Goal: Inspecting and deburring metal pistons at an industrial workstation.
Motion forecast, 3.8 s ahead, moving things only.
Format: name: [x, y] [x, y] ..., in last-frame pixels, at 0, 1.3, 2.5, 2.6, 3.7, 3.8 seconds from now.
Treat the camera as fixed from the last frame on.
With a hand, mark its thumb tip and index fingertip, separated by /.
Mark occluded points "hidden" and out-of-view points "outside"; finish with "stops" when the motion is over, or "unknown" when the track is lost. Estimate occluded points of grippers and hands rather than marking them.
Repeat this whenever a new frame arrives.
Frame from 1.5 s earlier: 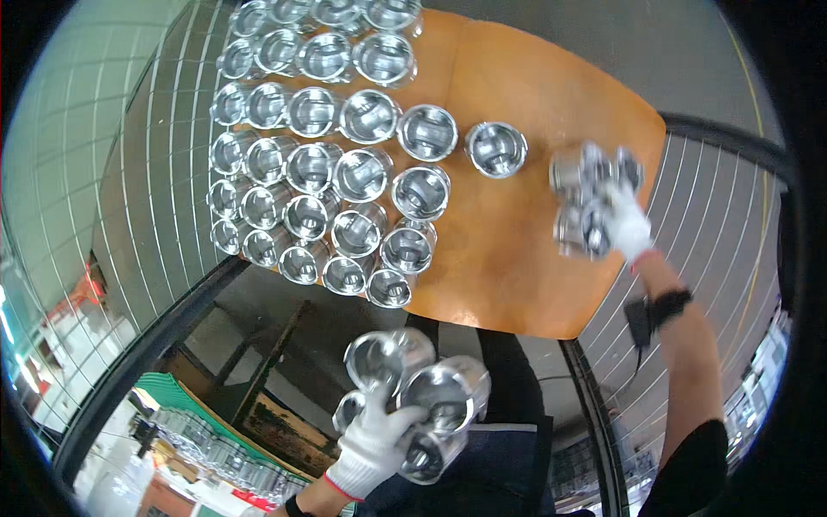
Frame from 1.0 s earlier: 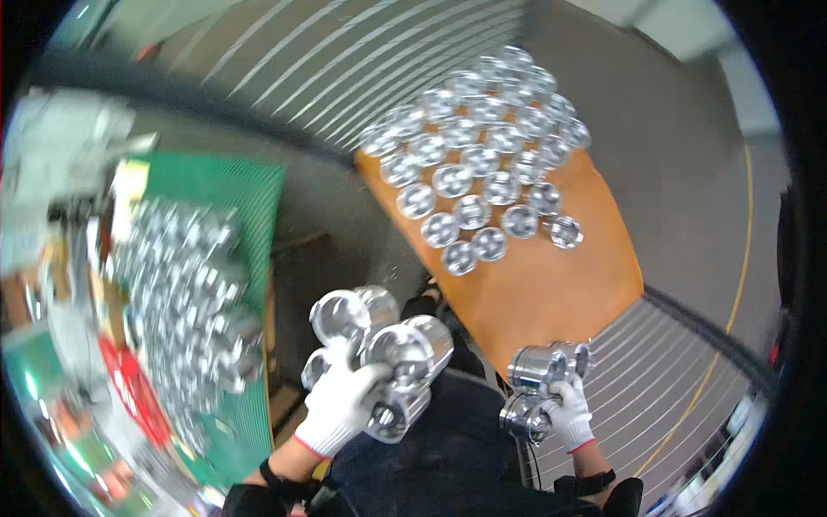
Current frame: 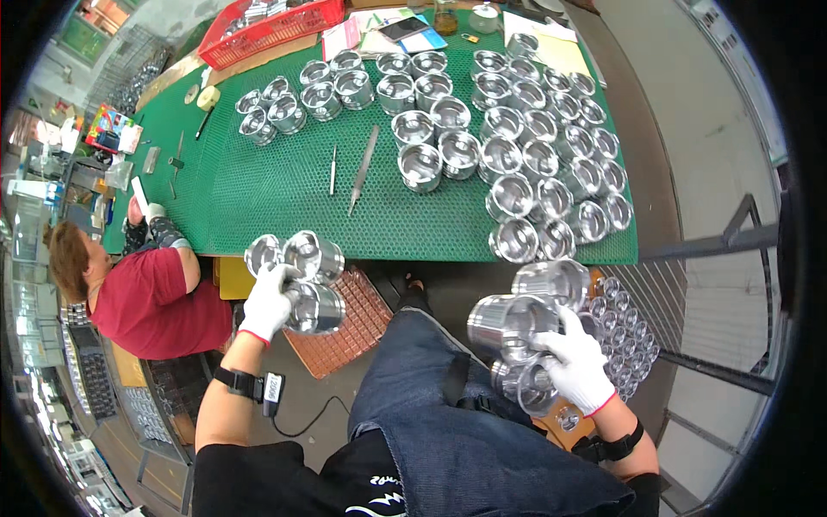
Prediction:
bunch of four metal pistons: [297, 278] [253, 167] stops
bunch of four metal pistons: [532, 333] [347, 156] [337, 134] stops
flat metal file: [364, 168] [358, 147] [320, 98] [329, 101] hidden hidden
thin metal deburring tool: [333, 169] hidden [326, 119] [334, 121] hidden hidden
left hand: [295, 291]/[295, 275] [349, 186]/[346, 176] [339, 129]/[331, 121] [348, 125]/[337, 124] [715, 194]/[723, 153] [745, 203]/[751, 174]
right hand: [544, 359]/[535, 342] [364, 176]/[353, 177] [388, 173]/[375, 163] [416, 196]/[404, 183] [542, 373]/[544, 359] [530, 408]/[533, 399]

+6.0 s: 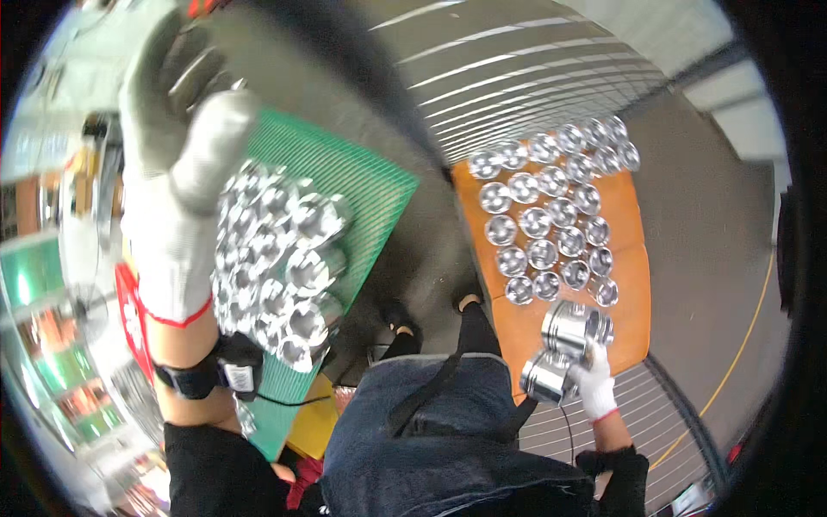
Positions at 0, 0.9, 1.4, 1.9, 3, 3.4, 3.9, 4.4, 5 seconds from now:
bunch of four metal pistons: [566, 349] [264, 421] [269, 415] stops
bunch of four metal pistons: [605, 138] [605, 138] [605, 138] [605, 138] [605, 138] [601, 142] [609, 154] [592, 269] [501, 393]
left hand: [213, 99]/[162, 42] [286, 447]/[287, 438] [295, 427]/[303, 410] [277, 435]/[295, 430] outside outside outside outside [323, 419]/[321, 391]
right hand: [569, 366]/[578, 335] [272, 433]/[273, 433] [274, 426]/[269, 416] [269, 413]/[264, 406] [596, 164]/[609, 158] [586, 134]/[605, 132] [608, 157]/[618, 150] [594, 281]/[602, 263] [515, 412]/[516, 380]

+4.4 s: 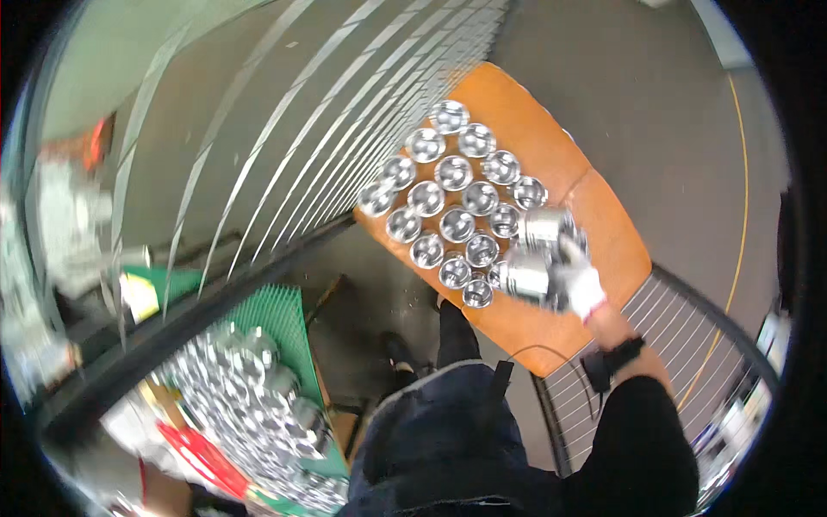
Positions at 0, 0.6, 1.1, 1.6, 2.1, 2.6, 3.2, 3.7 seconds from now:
bunch of four metal pistons: [540, 258] [483, 426] [323, 492] [320, 463] [315, 456] stops
left hand: [35, 366]/[26, 331] [347, 492]/[338, 471] [357, 487]/[363, 471] [349, 466]/[346, 450] [369, 470]/[373, 456] [447, 491]/[456, 480] [418, 485]/[418, 477] [402, 514]/[406, 509]
right hand: [549, 268]/[553, 238] [500, 440]/[488, 417] [339, 497]/[341, 496] [330, 467]/[326, 463] [310, 450]/[308, 451] [320, 467]/[313, 469] [387, 415]/[392, 409] [386, 439]/[395, 436]

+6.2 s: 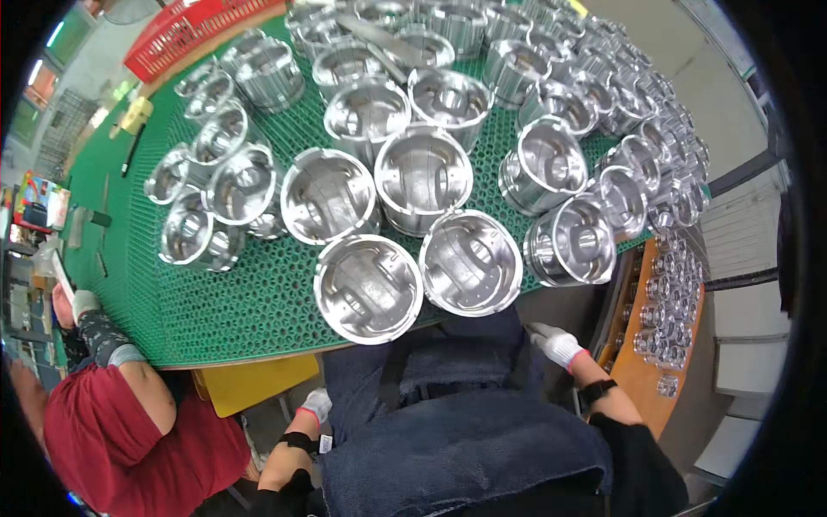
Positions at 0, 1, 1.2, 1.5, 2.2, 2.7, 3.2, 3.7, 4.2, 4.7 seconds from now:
thin metal deburring tool: [386, 62] hidden hidden hidden hidden [445, 22] [690, 150] [546, 201] [422, 244] [353, 268]
pair of metal pistons: [346, 243] [373, 243] [278, 269] [120, 119] [175, 132] stops
single metal piston: [470, 262] [470, 262] [470, 262] [470, 262] [470, 262] [470, 262] [470, 262] [335, 282] [320, 277] [312, 289]
left hand: [331, 393]/[334, 389] [374, 256]/[362, 244] [260, 274]/[251, 240] [111, 118]/[103, 115] [166, 102]/[163, 73] [273, 218]/[291, 180] [334, 226]/[371, 172] [308, 328]/[301, 311] [307, 322]/[307, 307] [296, 274]/[293, 265]
right hand: [536, 344]/[536, 335] [398, 65]/[389, 63] [394, 57]/[392, 56] [399, 56]/[391, 47] [397, 50]/[394, 39] outside [635, 271]/[561, 210] [561, 342]/[561, 303] [548, 329]/[569, 274] [408, 275]/[371, 256]

